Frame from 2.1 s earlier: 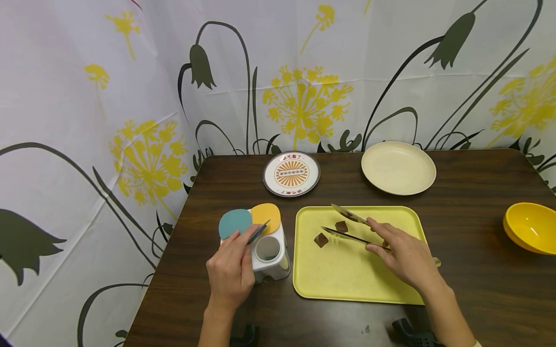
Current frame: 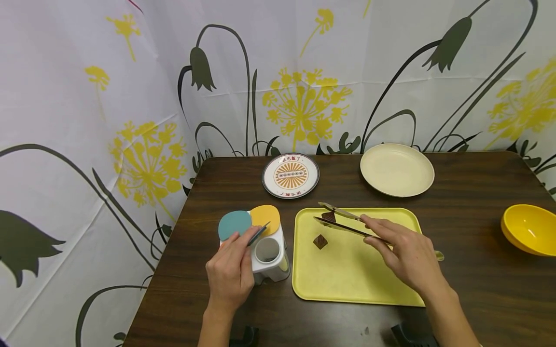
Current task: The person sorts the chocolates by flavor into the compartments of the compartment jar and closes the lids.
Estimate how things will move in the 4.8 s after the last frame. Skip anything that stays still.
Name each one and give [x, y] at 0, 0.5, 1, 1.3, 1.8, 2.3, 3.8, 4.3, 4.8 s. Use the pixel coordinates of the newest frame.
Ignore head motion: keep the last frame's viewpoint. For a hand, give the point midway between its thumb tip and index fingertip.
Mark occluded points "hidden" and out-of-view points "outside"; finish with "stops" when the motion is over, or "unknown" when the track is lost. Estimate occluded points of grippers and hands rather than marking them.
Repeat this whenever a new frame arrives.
metal tongs: [372, 230] [348, 241] [320, 252] [317, 254] [316, 254] [316, 255] [355, 248] stops
square brown chocolate: [328, 218] [301, 231] [275, 248] [272, 250] [271, 251] hidden hidden hidden hidden
right hand: [352, 229] [328, 239] [303, 252] [301, 253] [300, 255] [301, 256] [335, 246] stops

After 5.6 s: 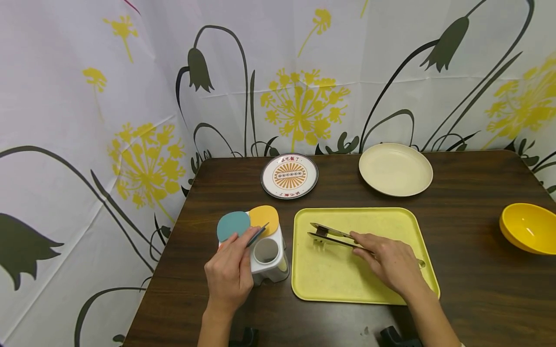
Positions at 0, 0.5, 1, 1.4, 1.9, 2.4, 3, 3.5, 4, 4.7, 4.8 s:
metal tongs: [360, 244] [361, 239] [353, 242] [337, 250] [322, 255] [319, 256] [323, 257] [347, 250] [398, 246] [454, 247] [457, 250]
square brown chocolate: [321, 231] [319, 227] [303, 229] [285, 243] [271, 251] [268, 253] hidden hidden hidden hidden hidden
right hand: [340, 242] [342, 238] [335, 241] [319, 249] [305, 255] [302, 256] [307, 256] [329, 249] [375, 243] [434, 237] [439, 240]

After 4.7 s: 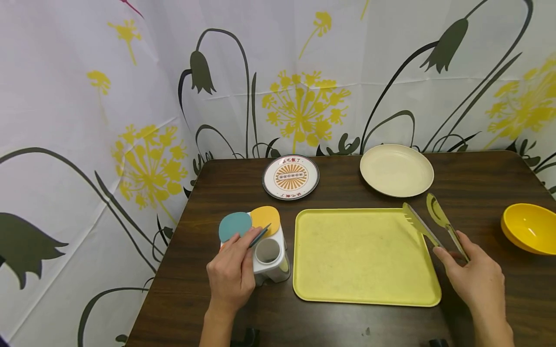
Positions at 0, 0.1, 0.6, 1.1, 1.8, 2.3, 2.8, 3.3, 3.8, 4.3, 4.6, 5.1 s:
metal tongs: [455, 247] [458, 250] [473, 258] [475, 260] [475, 261] stops
dark blue jar lid: [259, 236] [259, 236] [259, 236] [259, 236] hidden hidden [260, 237] [261, 237] [261, 238] [261, 239] [262, 241] [265, 250]
right hand: [435, 237] [441, 240] [457, 245] [461, 247] [461, 247] [462, 246] [447, 234] [366, 232] [303, 239] [270, 246] [263, 247] [259, 252]

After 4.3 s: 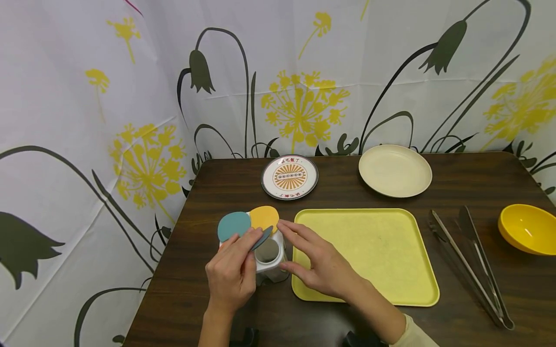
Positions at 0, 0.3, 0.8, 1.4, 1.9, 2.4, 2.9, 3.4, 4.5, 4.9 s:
dark blue jar lid: [261, 239] [262, 241] [265, 250] stops
left hand: [246, 241] [247, 242] [253, 248] [249, 249] stops
right hand: [269, 245] [262, 247] [258, 252] [259, 258] stops

